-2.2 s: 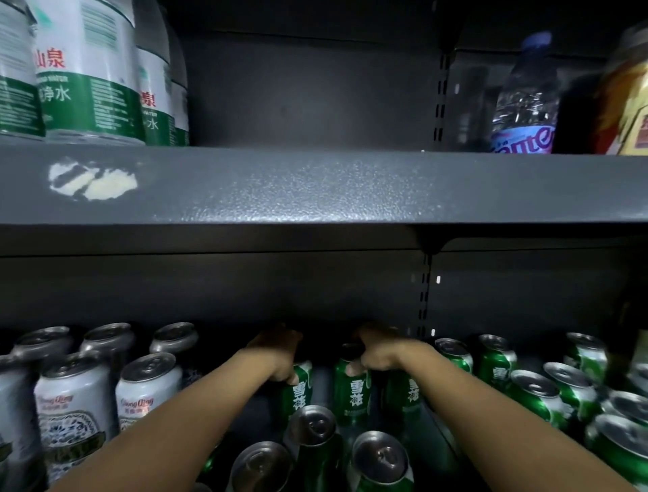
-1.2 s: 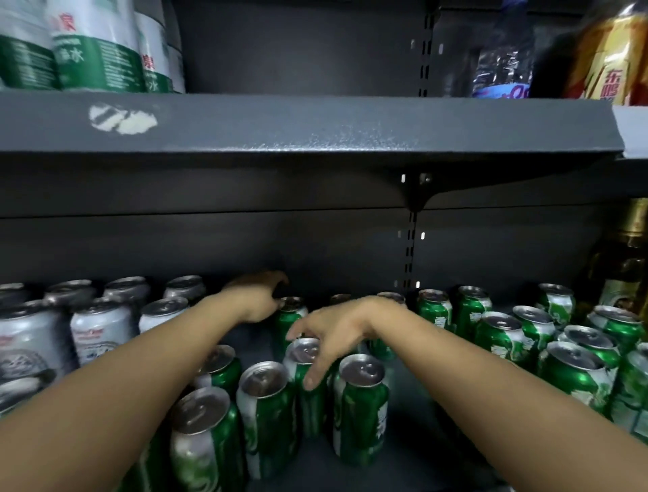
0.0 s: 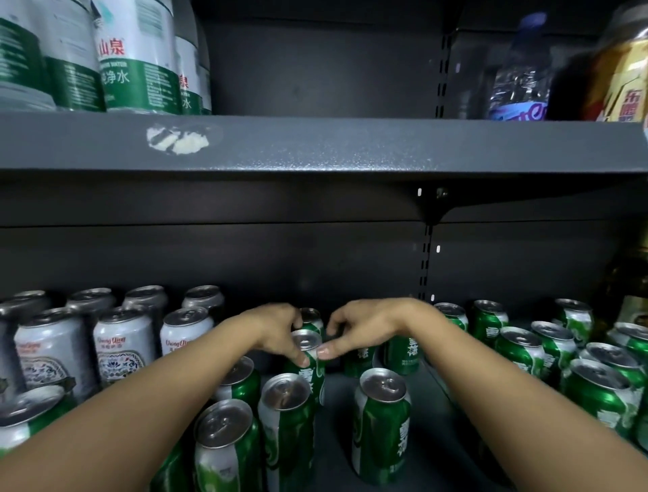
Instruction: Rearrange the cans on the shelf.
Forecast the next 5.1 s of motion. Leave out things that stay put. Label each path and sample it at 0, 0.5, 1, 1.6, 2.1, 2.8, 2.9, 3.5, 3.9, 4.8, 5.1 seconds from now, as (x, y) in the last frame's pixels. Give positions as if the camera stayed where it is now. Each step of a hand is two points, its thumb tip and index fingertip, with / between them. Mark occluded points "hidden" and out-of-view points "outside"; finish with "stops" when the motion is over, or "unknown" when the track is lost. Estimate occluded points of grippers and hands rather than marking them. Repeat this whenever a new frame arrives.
green beer can: (382, 424) (368, 378) (365, 371) (368, 374) (367, 372) (366, 362) stops
green beer can: hidden hidden hidden (465, 398) (421, 367) stops
green beer can: (287, 431) (287, 431) (287, 431) (287, 431) (287, 431) (288, 431) (299, 421) (310, 433) (308, 424) (294, 419) (294, 419)
green beer can: (227, 449) (227, 449) (227, 449) (227, 449) (227, 449) (227, 449) (227, 449) (227, 449) (227, 449) (227, 449) (225, 469)
left hand: (310, 360)/(302, 327) (322, 364)/(316, 336) (322, 362)/(315, 331) (380, 367)/(371, 329) (377, 367)/(368, 326) (270, 328)/(285, 328) (266, 327)/(284, 327) (290, 330)/(307, 324) (319, 415)/(296, 374) (258, 347)/(264, 340) (244, 331)/(260, 329)
right hand: (315, 355)/(327, 335) (351, 371)/(363, 339) (358, 344)/(379, 306) (466, 392)/(460, 348) (416, 364)/(416, 319) (269, 455)/(281, 384) (278, 439)/(287, 370) (310, 447)/(292, 366) (301, 469)/(306, 384) (238, 455)/(272, 375) (192, 488)/(223, 390)

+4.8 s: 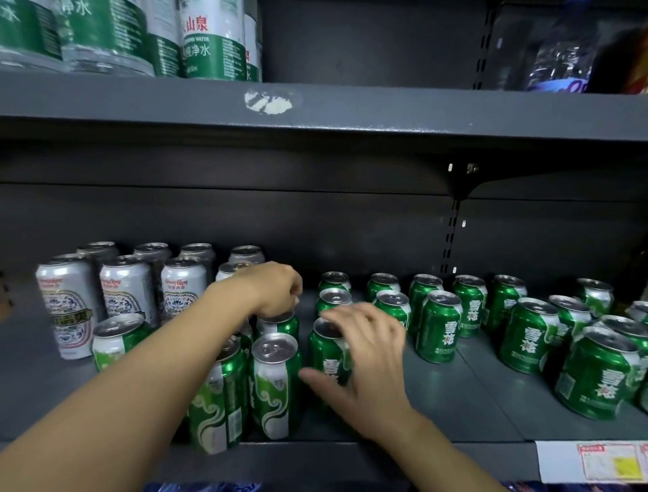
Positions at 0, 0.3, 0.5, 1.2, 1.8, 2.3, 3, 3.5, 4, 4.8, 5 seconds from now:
green beer can: (275, 385) (272, 389) (332, 335) (415, 364) (400, 356) stops
green beer can: (218, 400) (218, 400) (218, 400) (218, 400) (218, 400) (218, 400) (214, 386) (363, 383) (483, 372) (467, 357) (469, 337)
green beer can: (276, 325) (276, 325) (276, 325) (276, 325) (276, 325) (276, 325) (276, 325) (276, 325) (276, 325) (276, 325) (281, 351)
left hand: (298, 295)/(302, 292) (286, 282)/(299, 282) (305, 269)/(317, 267) (433, 339)/(423, 302) (353, 343)/(326, 294) (360, 382)/(323, 328) (191, 417)/(182, 389) (382, 455)/(344, 376) (409, 390)/(391, 334) (299, 329)/(287, 273) (299, 337)/(286, 291)
right hand: (294, 363)/(316, 312) (253, 391)/(273, 323) (321, 343)/(344, 273) (424, 375)/(417, 320) (394, 385)/(410, 327) (393, 383)/(412, 341) (180, 417)/(240, 342) (367, 421)/(363, 362) (460, 396)/(482, 352) (481, 350)/(497, 325) (496, 349)/(501, 329)

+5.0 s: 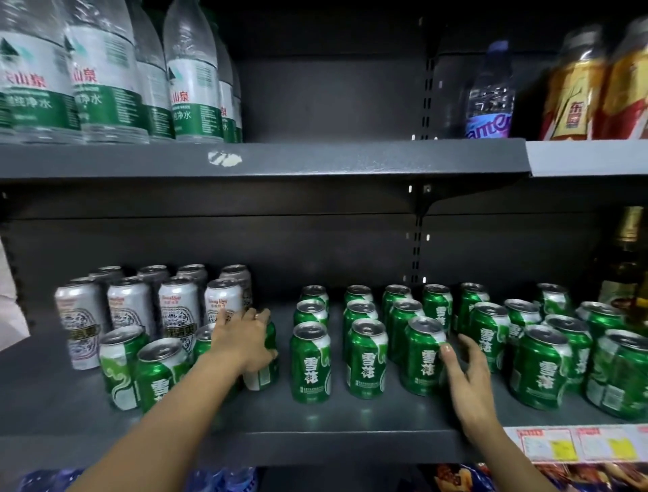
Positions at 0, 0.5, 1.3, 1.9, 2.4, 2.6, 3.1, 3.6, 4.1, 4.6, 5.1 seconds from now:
green beer can: (260, 355) (270, 277) (317, 257) (313, 264) (311, 251) (317, 256) (316, 266) (312, 262) stops
green beer can: (207, 347) (207, 347) (207, 347) (207, 347) (207, 347) (207, 347) (207, 347) (207, 347) (215, 368) (305, 263) (360, 255)
left hand: (276, 343)/(266, 303) (287, 263)/(262, 234) (287, 305)/(295, 308) (288, 289)/(290, 286) (305, 256)/(311, 251) (317, 273)/(313, 254) (293, 266)/(302, 269) (278, 269)/(283, 265) (194, 269)/(209, 275) (319, 288)/(302, 266) (323, 270)/(300, 245)
right hand: (442, 346)/(454, 330) (382, 322)/(396, 283) (297, 277)/(326, 262) (295, 287)/(325, 264) (316, 277)/(317, 253) (317, 283)/(315, 265) (308, 281)/(326, 258) (320, 264)/(323, 248) (194, 373)/(223, 330) (277, 258)/(307, 254) (349, 258)/(370, 255)

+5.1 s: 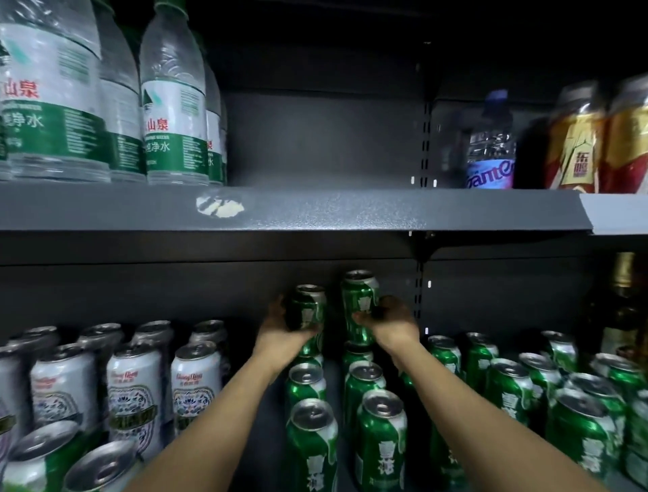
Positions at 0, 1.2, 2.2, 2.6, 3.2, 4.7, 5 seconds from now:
green beer can: (103, 470) (103, 470) (270, 336) (422, 307) (400, 315) stops
green beer can: (43, 459) (43, 459) (43, 459) (43, 459) (43, 459) (244, 334) (312, 331)
left hand: (319, 328)/(291, 296) (253, 340)/(251, 331) (248, 330)/(256, 319) (373, 312)/(376, 328) (382, 359)/(381, 347) (269, 366)/(220, 314) (316, 371)/(300, 327)
right hand: (349, 312)/(371, 306) (302, 333)/(297, 307) (258, 379)/(291, 319) (416, 316)/(436, 321) (397, 319)/(416, 306) (202, 379)/(245, 336) (294, 329)/(333, 307)

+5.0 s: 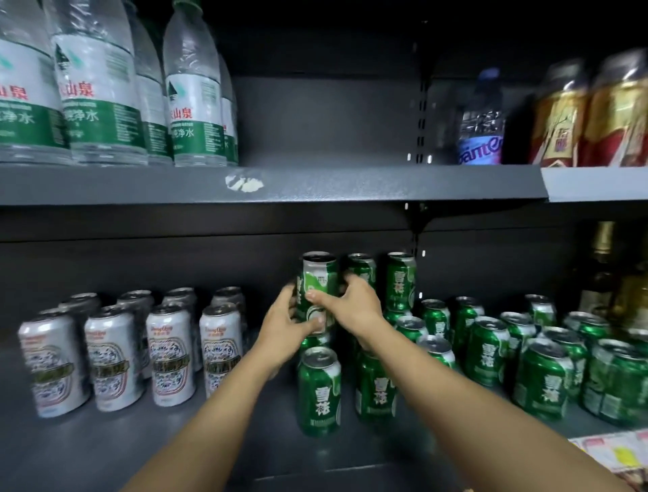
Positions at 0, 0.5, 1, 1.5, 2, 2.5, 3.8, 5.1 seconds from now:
green beer can: (543, 378) (543, 378) (543, 378) (543, 378) (540, 375) (483, 302) (372, 294) (372, 294)
green beer can: (487, 351) (487, 351) (487, 351) (487, 351) (487, 351) hidden hidden (417, 294)
left hand: (322, 324)/(308, 289) (329, 318)/(301, 299) (325, 328)/(302, 302) (319, 313)/(289, 299) (390, 301)/(384, 285) (347, 309)/(361, 298) (360, 331)/(352, 300) (379, 336)/(345, 297)
right hand: (303, 289)/(336, 272) (313, 296)/(323, 282) (314, 296)/(319, 285) (401, 272)/(409, 275) (525, 353)/(587, 361) (462, 315)/(509, 301) (482, 303)/(509, 300) (401, 287)/(428, 285)

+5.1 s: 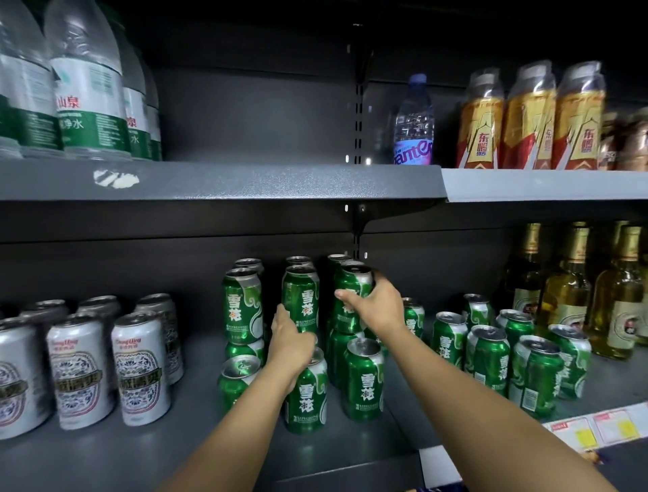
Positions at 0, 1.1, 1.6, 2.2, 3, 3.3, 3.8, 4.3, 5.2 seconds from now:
green beer can: (536, 376) (536, 376) (537, 374) (472, 332) (254, 327) (239, 328) stops
green beer can: (488, 360) (488, 360) (488, 360) (488, 360) (488, 360) (488, 360) (488, 360) (488, 360) (428, 303)
left hand: (309, 340)/(278, 301) (319, 327)/(302, 293) (426, 382)/(427, 356) (472, 387)/(434, 337) (277, 366)/(222, 320) (270, 381)/(227, 351) (265, 380)/(225, 355) (294, 372)/(272, 348) (347, 390)/(307, 348)
right hand: (334, 289)/(363, 287) (425, 308)/(444, 310) (527, 343)/(577, 347) (447, 325)/(488, 298) (234, 327)/(271, 290) (227, 329)/(254, 293) (237, 329)/(242, 301) (399, 307)/(415, 295) (396, 312)/(445, 294)

